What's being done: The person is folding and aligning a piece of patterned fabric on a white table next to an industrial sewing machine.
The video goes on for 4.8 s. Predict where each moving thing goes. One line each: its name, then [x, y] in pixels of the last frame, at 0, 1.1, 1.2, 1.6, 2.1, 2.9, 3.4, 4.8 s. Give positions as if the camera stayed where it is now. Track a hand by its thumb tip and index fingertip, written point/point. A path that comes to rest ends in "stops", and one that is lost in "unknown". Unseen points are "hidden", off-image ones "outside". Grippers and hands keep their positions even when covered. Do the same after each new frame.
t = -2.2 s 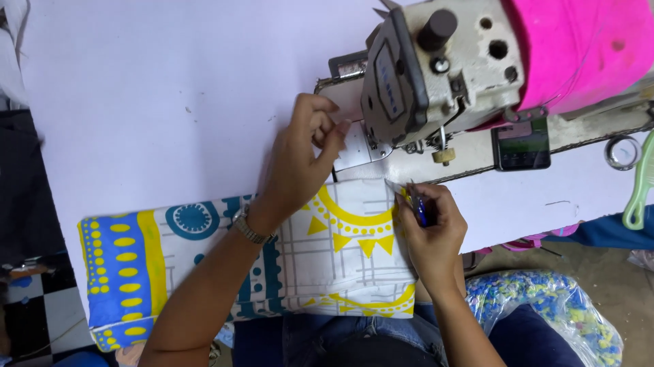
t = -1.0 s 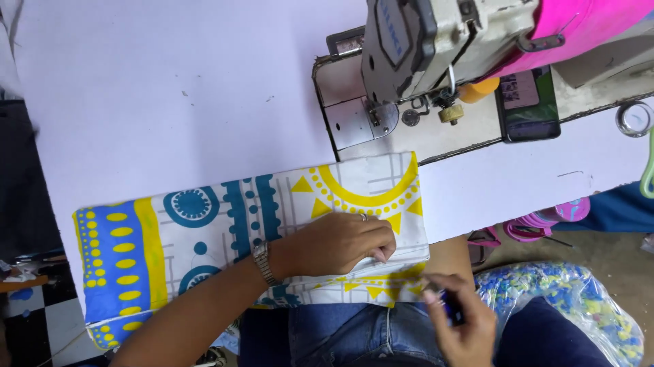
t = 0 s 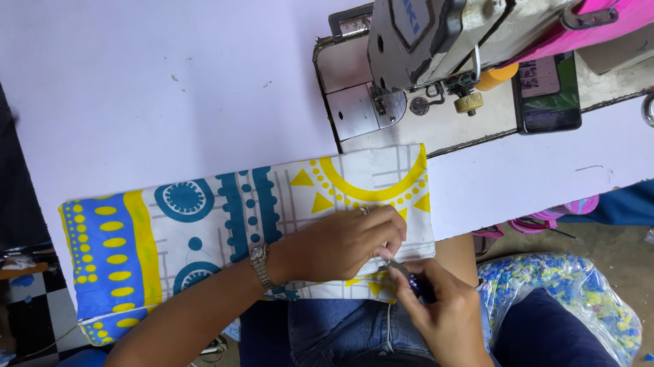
white, yellow and blue patterned fabric: [248, 236] [246, 230] [246, 236] [250, 227] [246, 223] [239, 222] [237, 222] [246, 214]
dark blue thread snips: [414, 280] [484, 161] [482, 191] [450, 213] [454, 212] [464, 218] [480, 212] [458, 229]
left hand: [387, 245]/[386, 252] [266, 222]/[245, 176] [290, 236]/[287, 203] [415, 264]/[427, 257] [410, 265]/[425, 253] [405, 265]/[414, 264] [405, 260]/[413, 260] [408, 220]/[423, 205]
right hand: [396, 278]/[404, 273] [445, 175]/[458, 180] [445, 207]/[454, 208] [429, 228]/[435, 228] [431, 220]/[437, 222] [429, 218]/[437, 215] [435, 213]/[442, 213] [441, 227]/[465, 219]

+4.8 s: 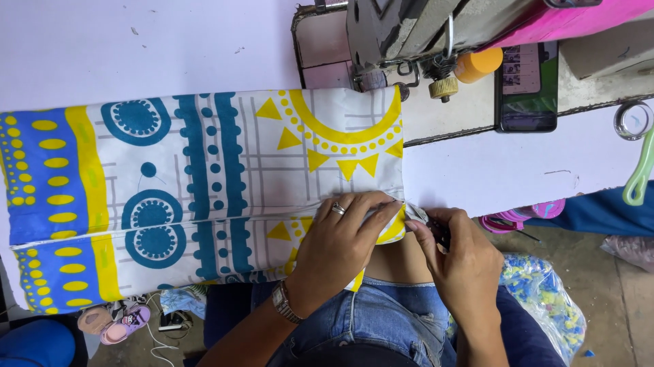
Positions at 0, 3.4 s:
white, yellow and blue patterned fabric: [209, 196] [463, 302]
dark blue thread snips: [431, 225] [419, 157]
left hand: [381, 216]/[398, 201] [447, 273]/[443, 276]
right hand: [414, 224]/[438, 218] [490, 349]/[483, 344]

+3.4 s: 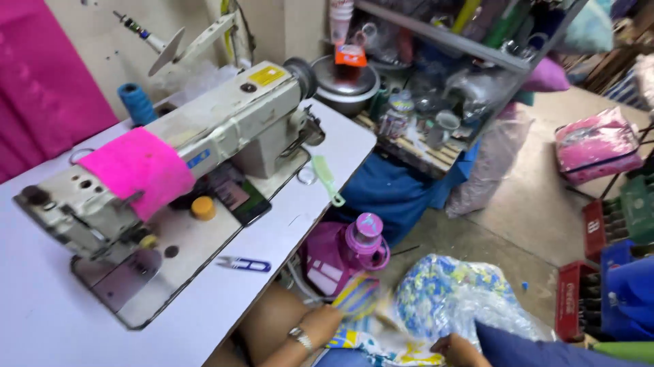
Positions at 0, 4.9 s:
white, yellow and blue patterned fabric: [376, 331] outside
left hand: [332, 320]/[335, 325] outside
right hand: [437, 348]/[432, 350] [172, 364]/[148, 365]

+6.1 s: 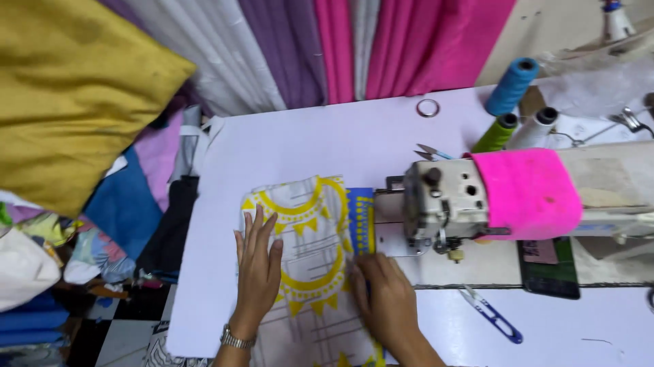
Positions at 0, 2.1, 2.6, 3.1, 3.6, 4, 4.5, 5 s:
white, yellow and blue patterned fabric: [309, 275] [350, 250] [280, 207] [241, 184] [262, 269] [259, 265] [310, 236] [322, 233]
right hand: [358, 270]/[357, 259] [402, 124]/[402, 104] unknown

